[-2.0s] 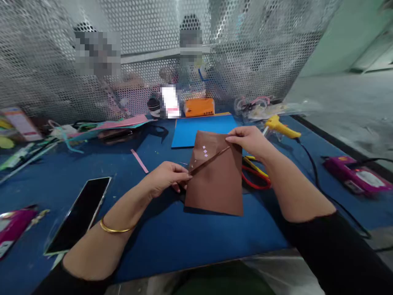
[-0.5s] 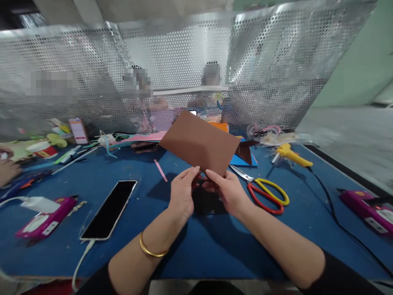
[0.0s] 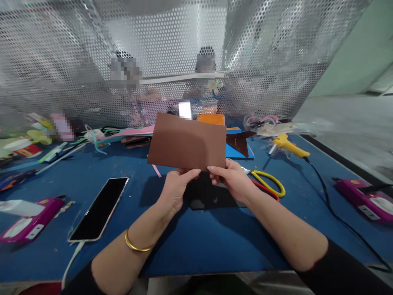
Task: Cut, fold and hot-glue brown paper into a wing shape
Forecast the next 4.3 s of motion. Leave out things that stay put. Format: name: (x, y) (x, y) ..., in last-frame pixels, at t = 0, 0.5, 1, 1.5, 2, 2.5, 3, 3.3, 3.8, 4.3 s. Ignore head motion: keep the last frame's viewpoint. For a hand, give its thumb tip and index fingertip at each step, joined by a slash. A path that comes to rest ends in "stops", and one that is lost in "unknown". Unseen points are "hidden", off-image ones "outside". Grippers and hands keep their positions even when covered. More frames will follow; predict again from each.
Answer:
brown rectangular paper sheet: (188, 143) (188, 149) (190, 150) (187, 151) (175, 144) (174, 144) (181, 148) (183, 149) stops
scissors with red and yellow handles: (257, 177) (257, 177) (257, 177) (249, 176) (259, 191) (229, 199) (223, 193) stops
left hand: (201, 171)/(198, 171) (201, 173)/(197, 174) (201, 173)/(198, 172) (200, 172)/(195, 171) (192, 165)/(186, 163) (192, 165)/(186, 166) (197, 169)/(193, 167) stops
right hand: (207, 168)/(212, 169) (207, 170)/(214, 172) (209, 169)/(213, 173) (267, 189)/(250, 173) (259, 205)/(247, 185) (230, 220)/(224, 201) (217, 200)/(212, 190) (215, 200)/(210, 190) (218, 202)/(213, 191) (217, 204)/(213, 192)

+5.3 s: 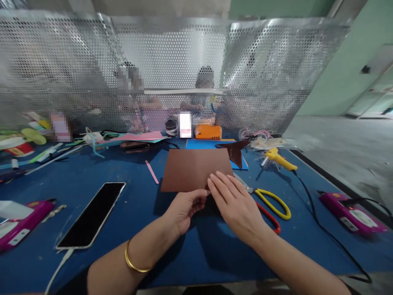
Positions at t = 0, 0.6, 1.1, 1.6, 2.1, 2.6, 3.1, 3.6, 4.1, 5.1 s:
brown rectangular paper sheet: (197, 170) (205, 210) (208, 217) (207, 213) (207, 216) (205, 213) (204, 205) (205, 216) (204, 201) (198, 205)
right hand: (221, 197)/(209, 182) (244, 215)/(226, 209) (235, 225)/(228, 223) (237, 222)/(229, 222) (237, 220)/(229, 216) (233, 219)/(222, 214) (230, 212)/(227, 215) (226, 219)/(212, 214) (215, 212)/(211, 218) (209, 214)/(217, 218)

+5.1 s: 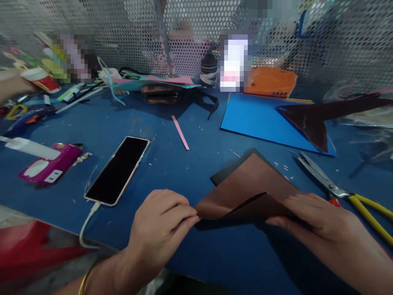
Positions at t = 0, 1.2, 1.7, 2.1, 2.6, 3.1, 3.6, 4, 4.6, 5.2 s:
brown rectangular paper sheet: (249, 195) (241, 193) (243, 192) (245, 192) (246, 190) (248, 191) (252, 189) (254, 189) (246, 186) (249, 190)
left hand: (197, 209)/(197, 215) (190, 213)/(192, 207) (202, 207)/(195, 212) (204, 201)/(195, 212) (206, 200)/(194, 212) (208, 199)/(194, 210) (203, 204)/(190, 209) (202, 209)/(195, 210) (201, 206)/(193, 206) (199, 208)/(193, 213)

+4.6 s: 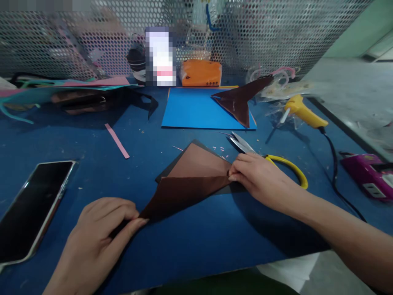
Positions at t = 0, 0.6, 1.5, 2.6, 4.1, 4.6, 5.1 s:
brown rectangular paper sheet: (189, 180) (190, 184) (190, 201) (186, 137) (147, 120) (136, 115) (138, 120)
scissors with red and yellow handles: (265, 159) (265, 159) (265, 159) (265, 159) hidden (245, 211) (224, 202)
left hand: (143, 219)/(139, 220) (140, 222)/(138, 228) (133, 220)/(145, 198) (194, 163)/(187, 156) (162, 150)/(160, 152) (161, 152)/(160, 151) (160, 153)/(162, 151)
right hand: (233, 172)/(232, 181) (234, 182)/(229, 183) (235, 197)/(213, 187) (212, 168)/(210, 162) unknown

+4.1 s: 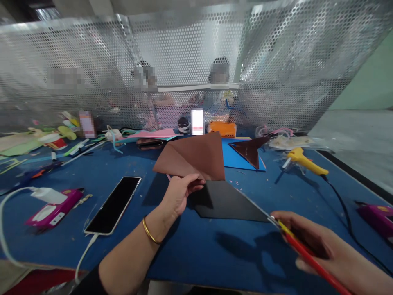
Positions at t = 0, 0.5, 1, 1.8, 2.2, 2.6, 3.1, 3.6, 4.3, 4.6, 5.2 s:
brown rectangular paper sheet: (195, 157) (192, 155) (192, 157) (216, 168) (224, 181) (219, 195) (226, 203) (228, 207) (229, 218) (230, 208) (234, 193)
scissors with red and yellow handles: hidden (252, 218) (239, 208) (268, 202) stops
left hand: (200, 174)/(199, 175) (201, 174)/(200, 174) (200, 175)/(200, 175) (212, 186)/(211, 187) (208, 174)/(209, 173) (199, 167)/(200, 163) (204, 173)/(203, 166) (196, 160)/(195, 159) (201, 167)/(202, 172) (223, 193)/(223, 191) (220, 189)/(220, 191)

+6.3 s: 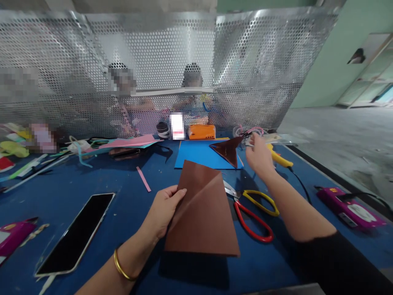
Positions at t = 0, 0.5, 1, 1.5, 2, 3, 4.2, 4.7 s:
brown rectangular paper sheet: (201, 209) (199, 203) (197, 202) (197, 201) (196, 197) (210, 230) (215, 236) (215, 238)
brown triangular paper wing with dots: (228, 150) (222, 152) (211, 151) (221, 134) (232, 149) (204, 193) (207, 194) (208, 194)
left hand: (192, 188)/(193, 185) (187, 186)/(188, 181) (185, 185)/(187, 182) (183, 185)/(186, 182) (182, 183)/(184, 180) (197, 190)/(203, 194) (203, 200)/(208, 192) (202, 201)/(207, 198)
right hand: (241, 146)/(244, 135) (230, 155)/(234, 151) (219, 158)/(218, 152) (228, 145)/(229, 138) (257, 150)/(251, 141) (206, 170)/(207, 172) (204, 173)/(208, 176) (205, 173)/(204, 173)

